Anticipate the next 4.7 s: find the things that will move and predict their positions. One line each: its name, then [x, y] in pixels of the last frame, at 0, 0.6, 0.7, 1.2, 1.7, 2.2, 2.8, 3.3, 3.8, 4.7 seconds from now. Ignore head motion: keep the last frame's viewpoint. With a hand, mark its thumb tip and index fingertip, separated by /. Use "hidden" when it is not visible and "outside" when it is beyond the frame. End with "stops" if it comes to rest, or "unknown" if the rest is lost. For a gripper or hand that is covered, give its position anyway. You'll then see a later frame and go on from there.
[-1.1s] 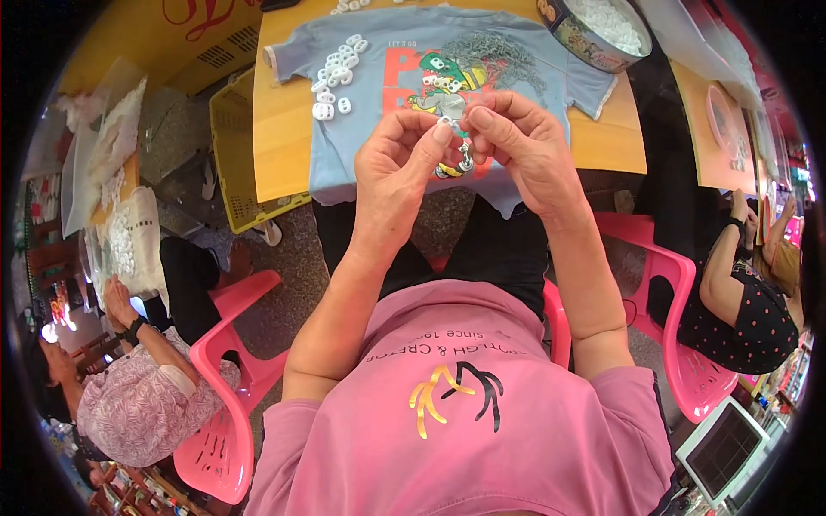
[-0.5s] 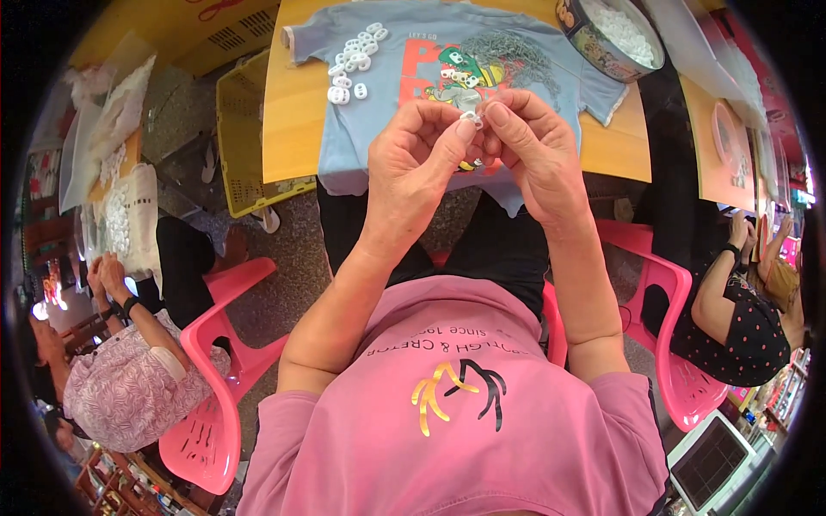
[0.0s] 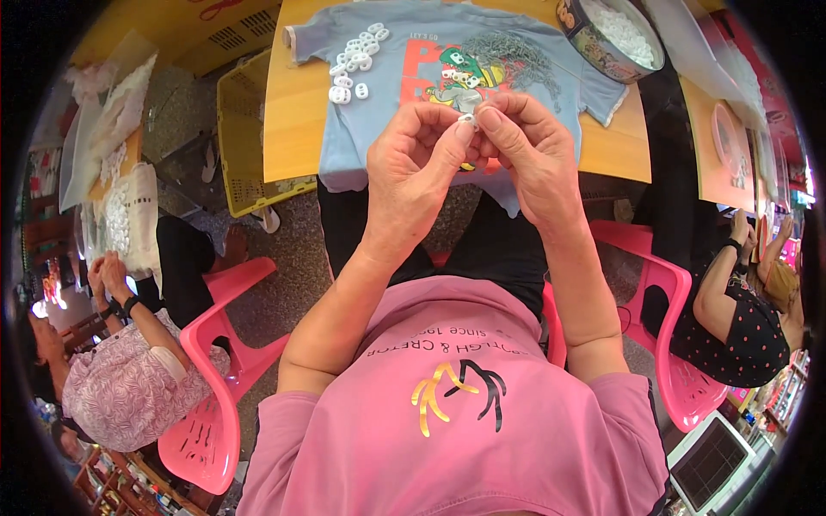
small white plastic buckle piece: [467, 120] [465, 119] [466, 119] [468, 117] [471, 123] [461, 113] [464, 117] [472, 121] [462, 117] [439, 124]
left hand: [466, 124]/[462, 123] [466, 127]/[462, 123] [465, 127]/[461, 121] [466, 123]/[463, 118] [472, 131]/[465, 127] [460, 117]/[457, 119] [463, 123]/[462, 125] [474, 125]/[470, 127] [460, 121]/[459, 125] [437, 132]/[437, 133]
right hand: [487, 115]/[477, 106] [488, 117]/[475, 106] [489, 119]/[477, 107] [492, 113]/[476, 108] [491, 120]/[485, 119] [484, 107]/[473, 110] [484, 119]/[491, 110] [485, 124]/[490, 120] [488, 119]/[492, 111] [454, 121]/[463, 131]

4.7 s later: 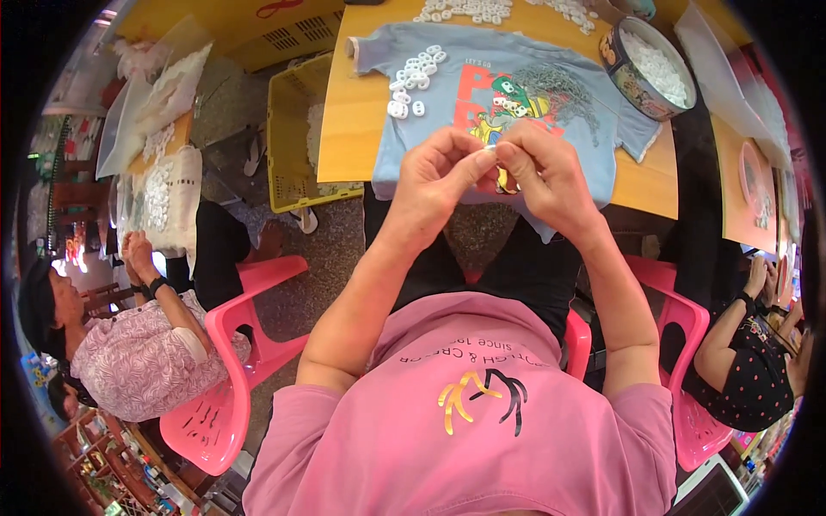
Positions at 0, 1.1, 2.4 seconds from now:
small white plastic buckle piece: [490, 148] [440, 127] [489, 133]
small white plastic oval cap: hidden [465, 105] [511, 115]
left hand: [489, 156]/[488, 156] [434, 130]/[437, 122] [487, 139]/[486, 131]
right hand: [504, 146]/[511, 157] [479, 99]/[465, 96] [518, 119]/[513, 109]

